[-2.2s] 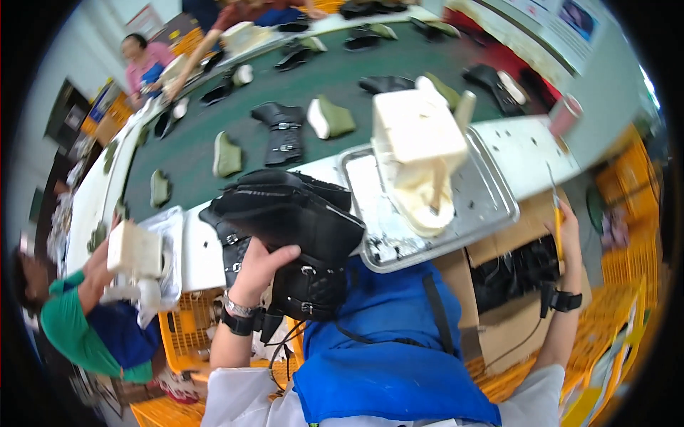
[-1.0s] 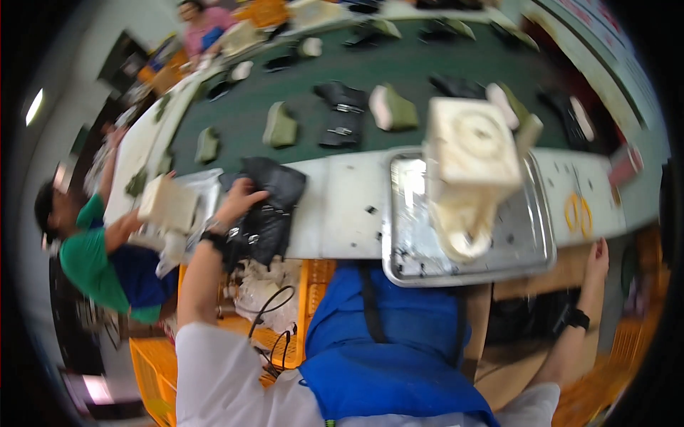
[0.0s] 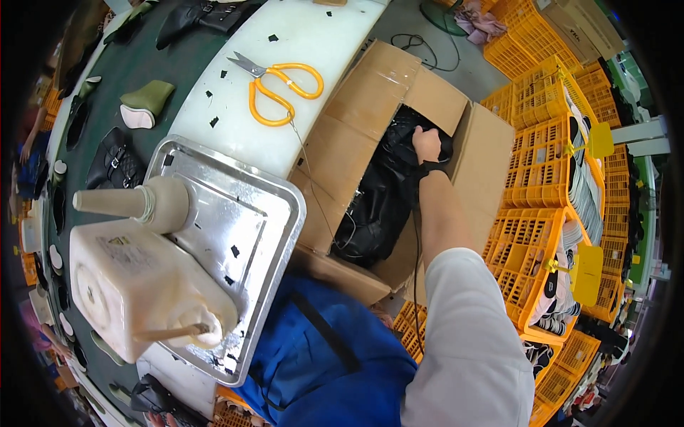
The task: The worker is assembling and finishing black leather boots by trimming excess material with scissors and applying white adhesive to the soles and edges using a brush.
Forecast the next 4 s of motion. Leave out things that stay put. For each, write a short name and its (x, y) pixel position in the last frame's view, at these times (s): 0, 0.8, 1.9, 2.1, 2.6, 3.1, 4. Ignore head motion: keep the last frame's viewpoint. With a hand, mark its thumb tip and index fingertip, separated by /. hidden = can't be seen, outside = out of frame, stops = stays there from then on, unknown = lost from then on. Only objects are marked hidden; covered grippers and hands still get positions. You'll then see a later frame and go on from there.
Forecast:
bunch of black boot uppers: hidden hidden (312, 370) (226, 405) outside outside (216, 414)
black leather boot upper: hidden hidden (476, 272) (315, 362) (192, 413) (233, 424) (263, 376)
left hand: (168, 415)/(151, 412) (145, 399)/(131, 394) outside/(322, 397) outside/(286, 413) outside/(212, 426) outside outside/(220, 409)
right hand: (418, 129)/(430, 133) (391, 114)/(385, 121) (397, 358)/(410, 335) (345, 403)/(330, 379) outside outside/(239, 421) (306, 88)/(306, 63)

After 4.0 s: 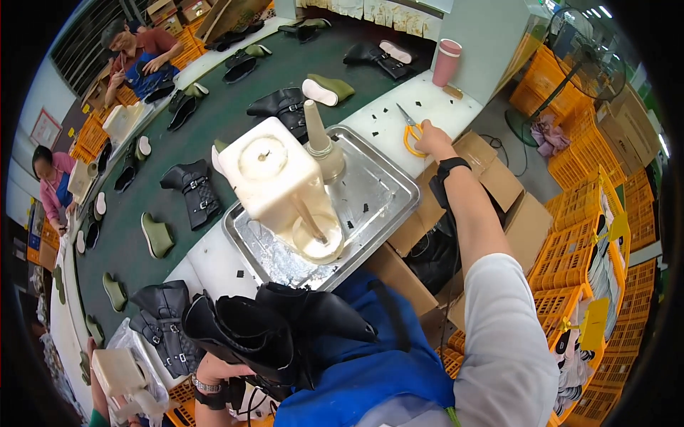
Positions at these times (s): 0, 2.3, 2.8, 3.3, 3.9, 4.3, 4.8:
yellow-handled scissors: (413, 130) (392, 319) (392, 324) (421, 282) (405, 267) (340, 291) (303, 307)
bunch of black boot uppers: (244, 336) hidden hidden (250, 348) (197, 334) (243, 331) (246, 338)
black leather boot upper: (321, 315) hidden hidden (325, 327) (202, 275) (191, 294) (191, 294)
right hand: (423, 142)/(427, 127) (395, 326)/(372, 309) (396, 330)/(375, 313) (412, 294)/(401, 264) (400, 279)/(394, 251) (333, 316)/(317, 277) (296, 338)/(282, 306)

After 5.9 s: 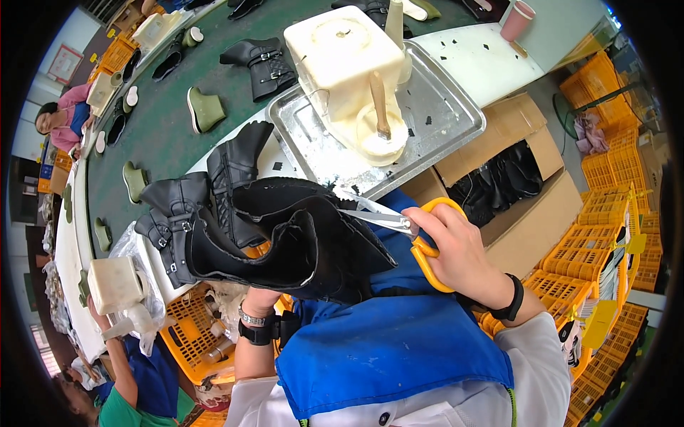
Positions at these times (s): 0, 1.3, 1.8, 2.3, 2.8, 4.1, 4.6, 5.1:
yellow-handled scissors: (414, 228) (407, 217) (414, 220) (417, 228) (408, 233) (405, 234) (407, 240) (489, 195)
bunch of black boot uppers: (291, 243) (283, 250) (280, 253) (277, 257) (275, 256) hidden hidden hidden
right hand: (417, 246)/(409, 216) (417, 221)/(403, 197) (426, 227)/(411, 208) (426, 238)/(409, 213) (417, 240)/(402, 218) (418, 242)/(402, 219) (418, 248)/(405, 226) (475, 188)/(481, 160)

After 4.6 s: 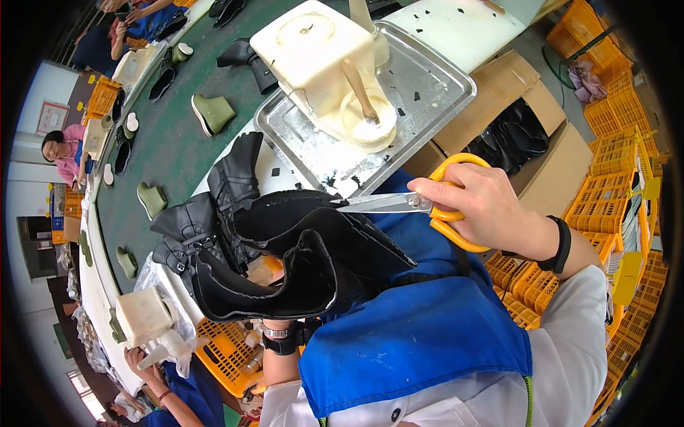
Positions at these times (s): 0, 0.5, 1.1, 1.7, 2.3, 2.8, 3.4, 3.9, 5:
yellow-handled scissors: (425, 203) (497, 147) (494, 145) (482, 142) (442, 120) (417, 143) (491, 125) (470, 184) (471, 198)
black leather boot upper: hidden hidden hidden (186, 212) (363, 173) (317, 169) (291, 219) (330, 212) (336, 204)
right hand: (438, 210)/(419, 188) (482, 144)/(481, 115) (480, 148)/(480, 123) (467, 149)/(465, 124) (430, 147)/(410, 119) (378, 168)/(383, 126) (466, 128)/(459, 87) (483, 199)/(458, 173) (479, 212)/(463, 196)

